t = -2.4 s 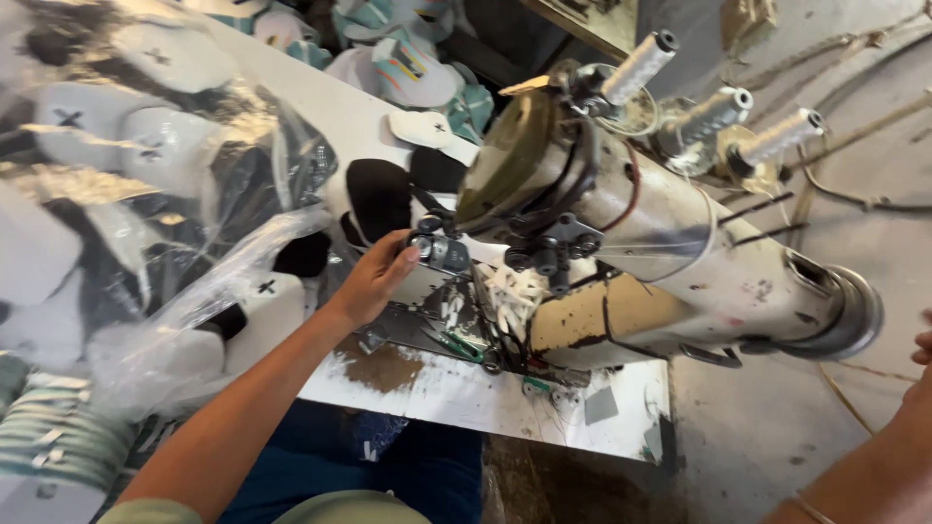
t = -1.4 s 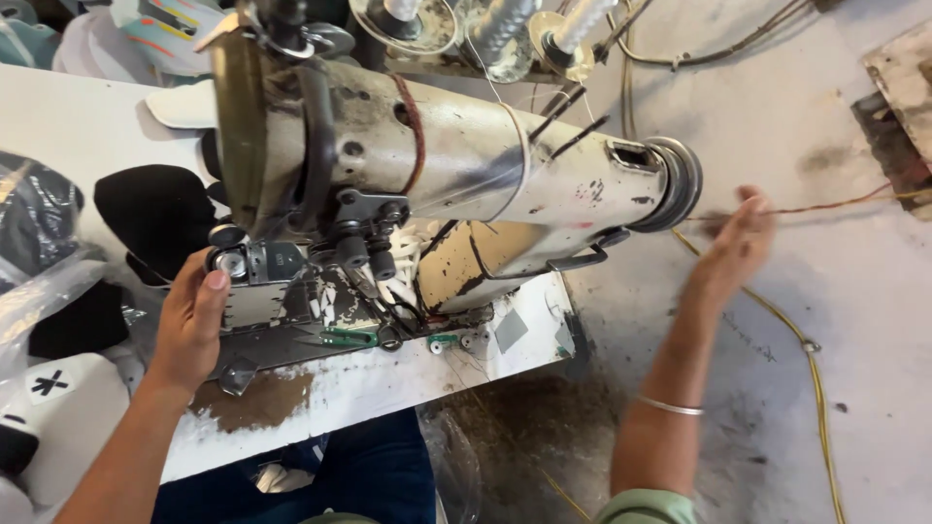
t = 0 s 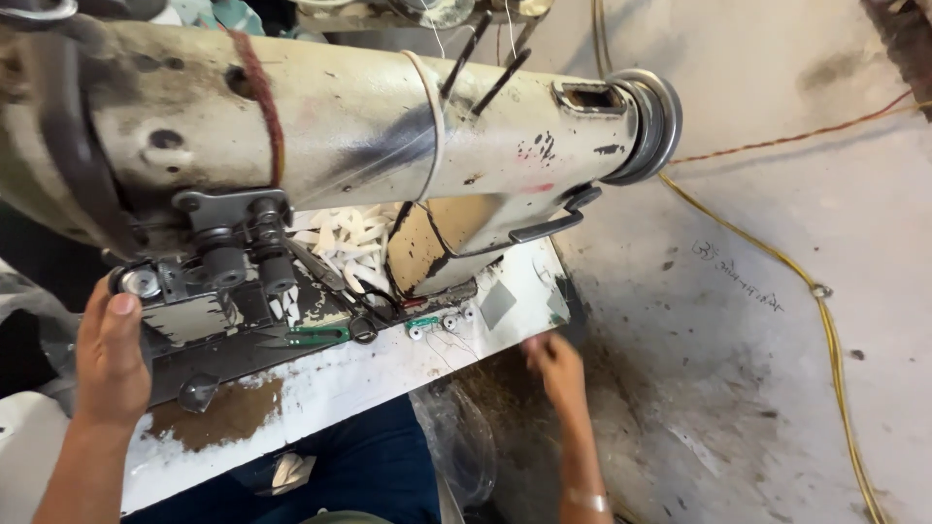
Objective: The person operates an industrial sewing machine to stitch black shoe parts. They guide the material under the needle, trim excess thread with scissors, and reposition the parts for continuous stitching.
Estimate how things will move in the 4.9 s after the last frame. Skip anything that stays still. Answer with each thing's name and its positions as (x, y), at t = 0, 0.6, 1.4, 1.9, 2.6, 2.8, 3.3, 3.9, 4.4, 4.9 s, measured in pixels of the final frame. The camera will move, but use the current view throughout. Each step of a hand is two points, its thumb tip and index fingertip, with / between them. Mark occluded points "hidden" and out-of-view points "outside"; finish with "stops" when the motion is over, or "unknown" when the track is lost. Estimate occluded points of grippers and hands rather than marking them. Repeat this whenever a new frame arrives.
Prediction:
green thread snips: (313, 336) (313, 336) (313, 336) (313, 336) (313, 336) (313, 336) (313, 336) (313, 336) (313, 336) (288, 348)
sewing machine handwheel: (645, 127) (645, 127) (645, 127) (660, 110) (648, 98) (643, 109) (655, 122) stops
right hand: (529, 347)/(526, 349) (537, 313)/(534, 306) (525, 234)/(522, 244) (670, 30)/(656, 78) (667, 133)/(643, 129) (667, 121)/(641, 122) (326, 276)/(330, 251) (211, 266)/(219, 264) (241, 417)/(247, 402) (290, 367)/(283, 345)

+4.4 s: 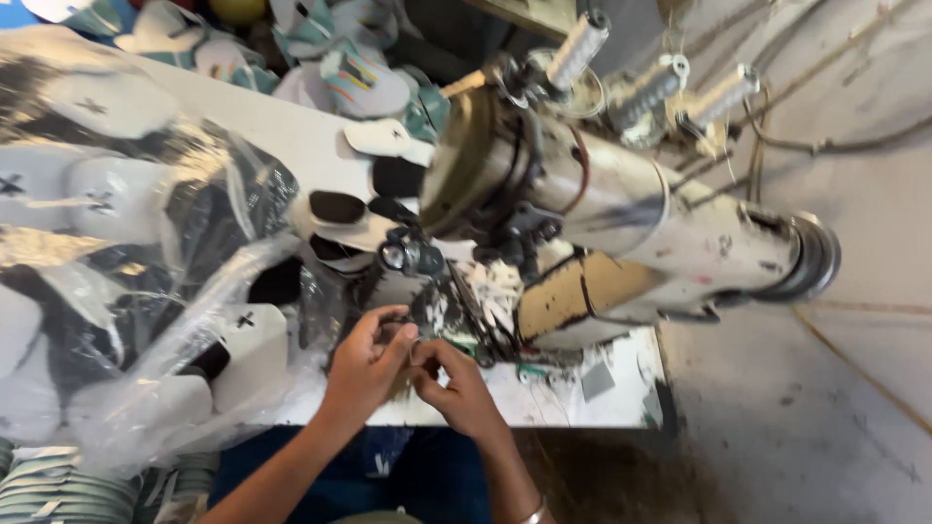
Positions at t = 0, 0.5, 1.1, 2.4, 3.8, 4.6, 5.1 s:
green thread snips: (460, 344) (445, 345) (421, 347) (447, 371) (429, 356) stops
black shoe tongue with white edge: (338, 211) (338, 211) (338, 211) (338, 211) (338, 211) (338, 211) (331, 230)
small metal bobbin cover plate: (360, 358) (360, 358) (360, 358) (349, 333) (368, 276) (383, 284) (383, 284)
left hand: (406, 334)/(402, 310) (359, 393)/(371, 370) (372, 433)/(387, 412) (352, 343)/(344, 327) (364, 272)/(374, 263) (371, 318)/(382, 296) (322, 224)/(269, 197)
right hand: (416, 372)/(420, 365) (441, 358)/(441, 340) (430, 354)/(425, 346) (436, 376)/(447, 363) (415, 358)/(428, 350) stops

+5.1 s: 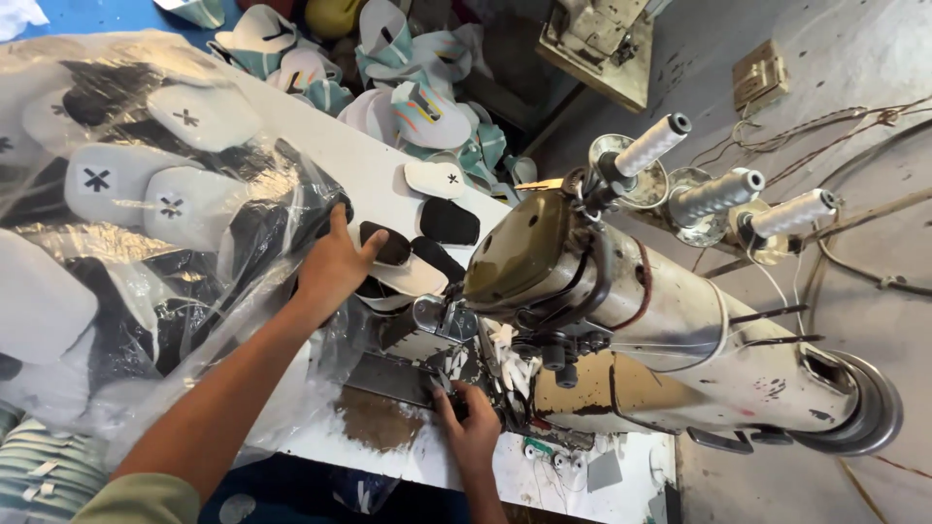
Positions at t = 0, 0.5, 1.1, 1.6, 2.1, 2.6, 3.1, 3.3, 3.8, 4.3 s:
green thread snips: (450, 396) (460, 397) (466, 397) stops
black shoe tongue with white edge: (386, 246) (377, 282) (391, 314) (372, 347) (367, 363) (394, 330) (424, 311) (430, 311) (433, 296) (412, 311)
left hand: (380, 240)/(336, 205) (374, 299)/(376, 257) (408, 364)/(413, 321) (389, 378)/(384, 331) (376, 336)/(369, 313) (413, 357)/(409, 321) (430, 344)/(441, 299) (431, 345)/(446, 300) (429, 331)/(444, 283) (396, 328)/(390, 298)
right hand: (440, 391)/(455, 385) (448, 393)/(467, 379) (465, 383)/(472, 369) (434, 367)/(419, 367) (403, 407)/(401, 419) (440, 368)/(433, 375) (531, 338)/(510, 323) (485, 327)/(483, 323) (491, 345)/(490, 345) (446, 356)/(470, 367)

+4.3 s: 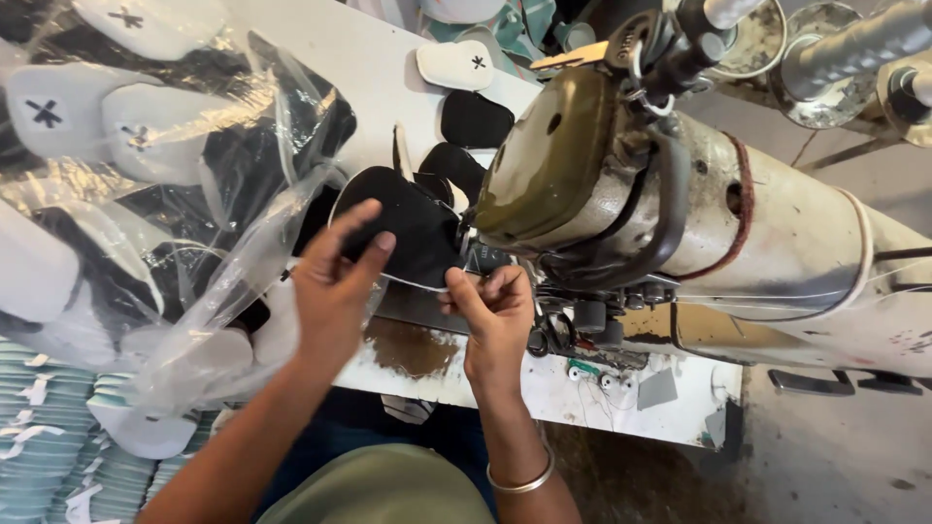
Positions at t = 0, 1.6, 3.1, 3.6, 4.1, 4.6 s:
black shoe tongue with white edge: hidden hidden hidden (388, 410) (382, 374) (396, 335)
left hand: (394, 249)/(382, 213) (319, 297)/(314, 272) outside/(491, 520) (360, 399)/(378, 368) (391, 411)/(399, 373) (423, 393)/(427, 334)
right hand: (459, 275)/(490, 285) (727, 382)/(753, 391) unknown

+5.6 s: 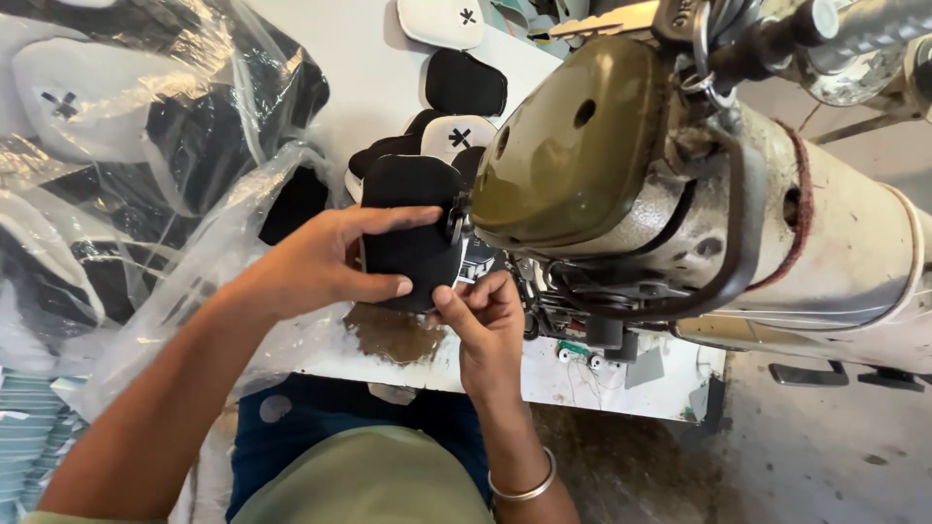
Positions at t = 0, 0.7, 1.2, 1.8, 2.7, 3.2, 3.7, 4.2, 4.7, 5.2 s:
black shoe tongue with white edge: (412, 233) (376, 217) (381, 263) (408, 213) (410, 181) stops
left hand: (406, 289)/(436, 211) (417, 284)/(399, 215) (391, 316)/(385, 286) (432, 276)/(425, 232) (407, 240)/(393, 188) (445, 252)/(458, 215) (437, 406)/(416, 414) (482, 354)/(467, 353) (411, 377)/(406, 360) (392, 393)/(395, 369)
right hand: (447, 294)/(476, 300) (452, 271)/(484, 289) (453, 268)/(481, 290) (638, 331)/(677, 345) unknown

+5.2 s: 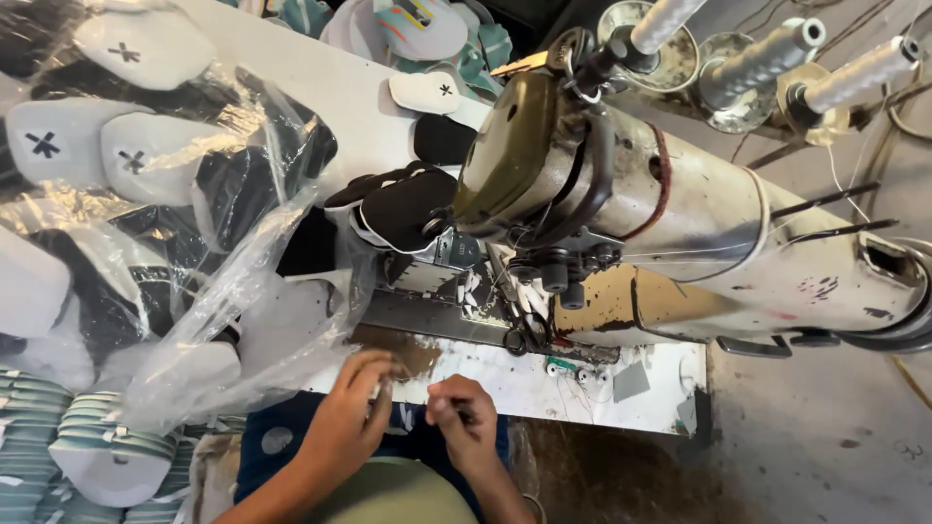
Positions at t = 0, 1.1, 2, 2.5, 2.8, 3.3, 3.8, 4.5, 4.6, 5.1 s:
left hand: (389, 390)/(392, 369) (406, 373)/(411, 361) (405, 328)/(410, 321) (434, 250)/(427, 230) (428, 250)/(421, 243) (430, 251)/(427, 232) (406, 312)/(400, 304) (413, 245)/(400, 234) stops
right hand: (439, 398)/(433, 384) (411, 387)/(421, 367) (428, 335)/(424, 316) (474, 262)/(484, 257) (464, 255)/(475, 248) (455, 254)/(463, 242) (439, 315)/(436, 300) (466, 256)/(470, 248) stops

